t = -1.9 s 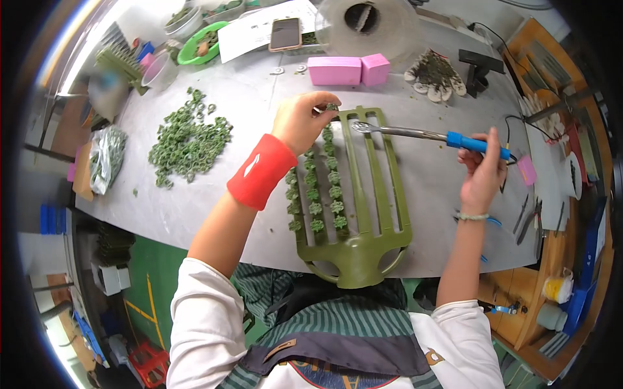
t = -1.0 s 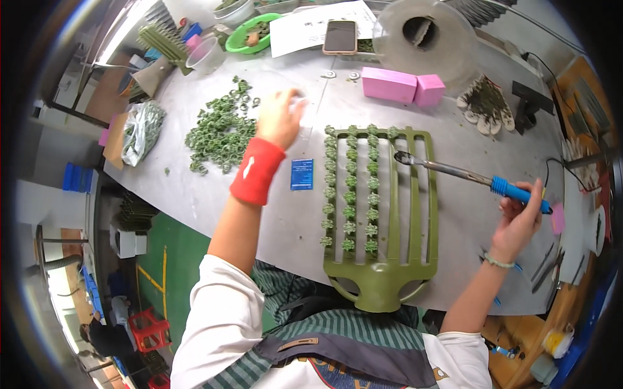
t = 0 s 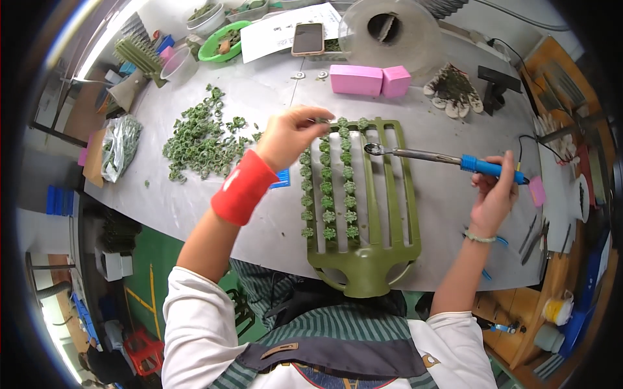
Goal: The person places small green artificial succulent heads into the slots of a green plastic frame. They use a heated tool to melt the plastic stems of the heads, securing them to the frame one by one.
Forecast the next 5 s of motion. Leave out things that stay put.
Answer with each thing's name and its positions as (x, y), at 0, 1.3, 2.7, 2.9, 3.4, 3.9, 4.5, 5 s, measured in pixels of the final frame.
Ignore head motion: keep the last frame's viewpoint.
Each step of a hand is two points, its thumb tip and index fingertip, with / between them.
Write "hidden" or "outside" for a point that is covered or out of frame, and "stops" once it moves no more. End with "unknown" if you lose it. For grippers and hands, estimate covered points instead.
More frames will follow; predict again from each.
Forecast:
blue-handled soldering iron: (451, 159) (453, 167) (450, 164) (446, 162) (455, 173) (458, 176) (443, 172) (459, 184)
small green succulent head: (322, 121) (364, 133) stops
small green succulent head: hidden (262, 136) (361, 141) stops
small green succulent head: hidden hidden hidden hidden hidden (281, 121) (366, 155) (366, 156)
left hand: (326, 129)/(331, 118) (263, 139)/(261, 131) (358, 147)/(366, 136) (363, 147)/(369, 138) (359, 144)/(363, 133) (286, 128)/(284, 118) (365, 161)/(369, 151) (338, 142)/(334, 130)
right hand: (511, 157)/(492, 163) (516, 160)/(497, 167) (508, 158)/(489, 165) (501, 157)/(483, 163) (513, 166)/(496, 172) (519, 169)/(500, 175) (501, 167)/(481, 174) (522, 176)/(502, 184)

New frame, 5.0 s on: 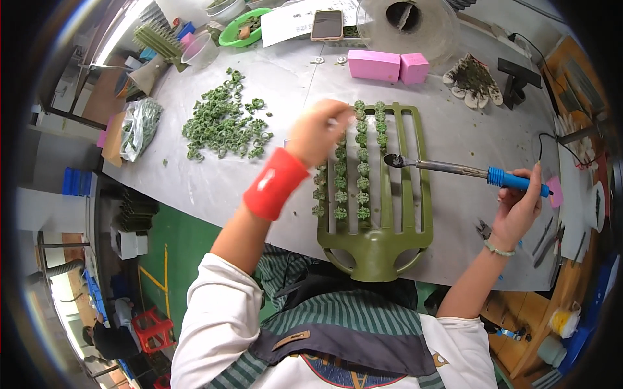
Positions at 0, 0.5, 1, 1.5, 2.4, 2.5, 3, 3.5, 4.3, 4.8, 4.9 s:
blue-handled soldering iron: (475, 172) (479, 175) (479, 177) (469, 171) (478, 185) (479, 185) (481, 187) (465, 180) (480, 198) stops
small green succulent head: hidden (277, 130) (281, 124) (381, 149) stops
small green succulent head: hidden hidden hidden hidden (255, 146) (254, 141) (365, 160) (382, 163) stops
small green succulent head: hidden hidden hidden hidden hidden hidden hidden hidden (256, 148) (378, 176) (380, 176)
left hand: (354, 123)/(351, 112) (273, 131)/(273, 122) (291, 128)/(287, 117) (381, 155)/(386, 143) (258, 146)/(245, 147) (259, 143)/(251, 144) (363, 169)/(371, 158) (383, 172)/(387, 159) (257, 154)/(259, 142) (373, 183)/(384, 171) (377, 183)/(387, 169)
right hand: (539, 168)/(519, 176) (543, 172)/(522, 177) (544, 174)/(524, 180) (528, 167)/(509, 174) (543, 180)/(524, 186) (543, 180)/(524, 186) (544, 184)/(524, 191) (524, 175)/(505, 181) (548, 190)/(526, 197) (543, 192)/(522, 199) (539, 191)/(519, 198)

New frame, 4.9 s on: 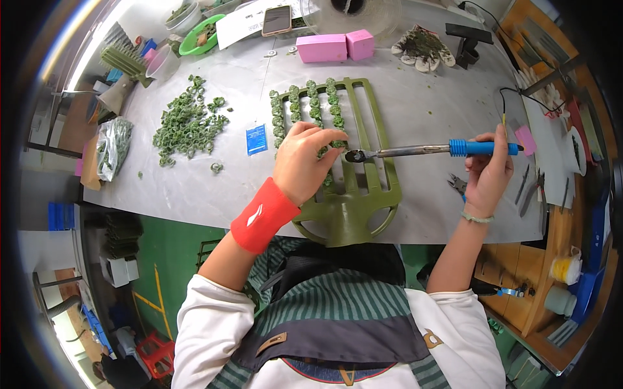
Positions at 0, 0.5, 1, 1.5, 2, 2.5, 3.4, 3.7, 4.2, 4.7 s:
blue-handled soldering iron: (439, 149) (439, 152) (452, 160) (449, 157) (435, 156) (450, 166) (446, 167) (437, 166) (458, 170) (461, 140)
small green succulent head: (216, 168) (216, 168) (219, 167) (321, 158) (348, 158) stops
left hand: (336, 152)/(343, 137) (340, 154)/(342, 139) (215, 165)/(208, 169) (323, 165)/(329, 150) (346, 164)/(349, 151) (226, 126)/(223, 126) (344, 181)/(348, 166) (347, 180)/(350, 167) (227, 129)/(221, 131) (225, 124)/(226, 116)
right hand: (502, 129)/(483, 141) (502, 130)/(483, 142) (517, 139)/(498, 149) (515, 137)/(495, 149) (498, 134)/(479, 147) (518, 142)/(497, 153) (509, 142)/(489, 157) (499, 141)/(480, 156) (524, 144)/(504, 156) (525, 125)/(507, 135)

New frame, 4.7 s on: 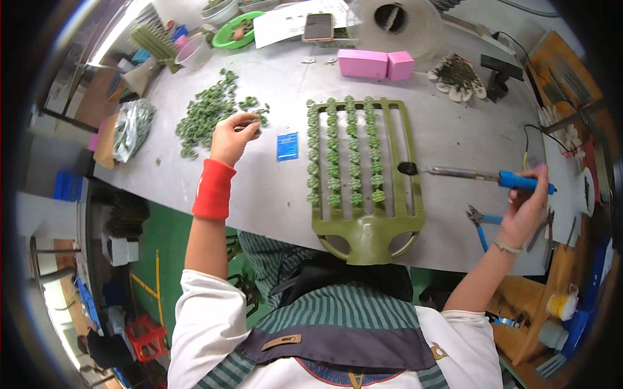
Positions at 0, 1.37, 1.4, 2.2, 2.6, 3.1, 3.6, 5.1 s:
blue-handled soldering iron: (486, 176) (468, 137) (469, 137) (469, 139) (463, 135) (470, 140) (469, 143) (474, 154)
small green succulent head: (257, 122) (388, 99) stops
small green succulent head: hidden hidden hidden (284, 91) (386, 107) stops
small green succulent head: hidden hidden hidden hidden hidden hidden (245, 99) (390, 119)
left hand: (256, 125)/(258, 117) (382, 100)/(384, 86) (383, 94)/(384, 79) (287, 95)/(289, 87) (385, 114)/(389, 103) (390, 117)/(392, 105) (248, 105)/(250, 93) (348, 89)/(348, 84)
right hand: (546, 170)/(528, 176) (520, 135)/(504, 140) (523, 137)/(506, 143) (525, 138)/(507, 145) (514, 134)/(498, 139) (524, 139)/(507, 144) (525, 138)/(508, 146) (530, 150)/(514, 156)

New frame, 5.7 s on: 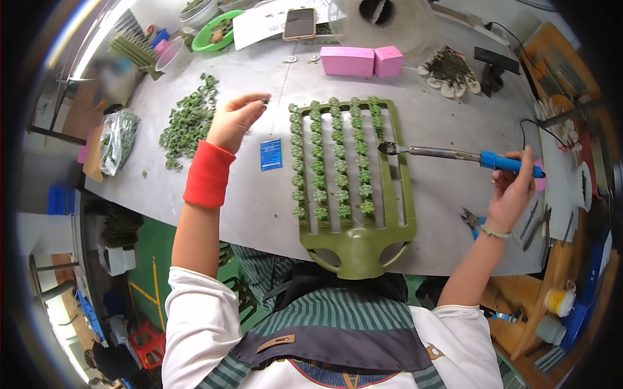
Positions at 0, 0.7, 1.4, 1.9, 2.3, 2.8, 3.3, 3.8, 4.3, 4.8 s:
blue-handled soldering iron: (468, 157) (460, 152) (468, 164) (472, 167) (472, 168) (459, 164) (474, 179) (476, 181) (467, 174) (485, 192)
small green succulent head: (265, 101) (383, 134) stops
small green succulent head: hidden hidden hidden (259, 120) (362, 145) (384, 146) stops
small green succulent head: hidden hidden hidden hidden hidden hidden hidden (289, 115) (390, 161) (389, 164)
left hand: (261, 104)/(265, 95) (380, 140)/(384, 128) (252, 110)/(247, 103) (257, 117)/(260, 108) (360, 151)/(366, 137) (379, 152)/(382, 139) (273, 98)/(268, 96) (288, 122)/(289, 108) (384, 166)/(389, 152) (386, 153)/(386, 137)
right hand: (529, 151)/(510, 158) (517, 148)/(499, 156) (529, 156)/(510, 165) (535, 162)/(515, 169) (531, 164)/(513, 170) (517, 161)/(499, 167) (536, 172)/(517, 178) (538, 175)/(520, 181) (525, 170)/(506, 176) (547, 186)/(528, 192)

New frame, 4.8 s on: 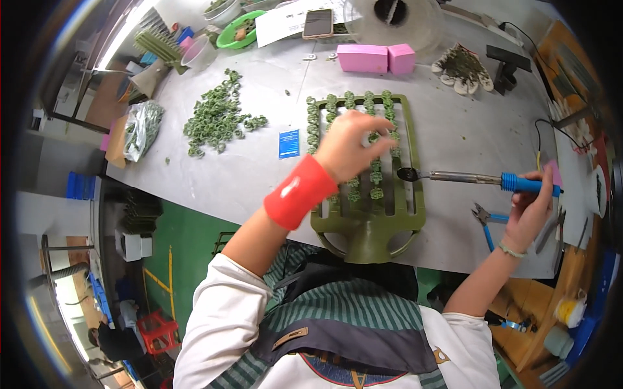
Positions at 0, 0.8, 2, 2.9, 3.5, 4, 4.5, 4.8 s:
blue-handled soldering iron: (489, 180) (483, 177) (491, 188) (491, 191) (478, 186) (488, 194) (491, 200) (496, 200)
small green succulent head: hidden (305, 131) (393, 164) stops
small green succulent head: hidden hidden hidden (266, 145) (389, 178) stops
small green succulent head: hidden hidden hidden hidden hidden hidden (247, 133) (330, 167)
left hand: (387, 143)/(388, 129) (306, 139)/(310, 127) (393, 173)/(398, 158) (263, 144)/(266, 136) (388, 186)/(392, 174) (390, 189)/(392, 174) (250, 139)/(248, 128) (332, 176)/(337, 162)
right hand: (551, 171)/(532, 178) (545, 165)/(527, 174) (553, 176)/(534, 185) (555, 181)/(537, 187) (538, 174)/(519, 184) (549, 179)/(531, 189) (554, 184)/(536, 192) (557, 188)/(539, 194)

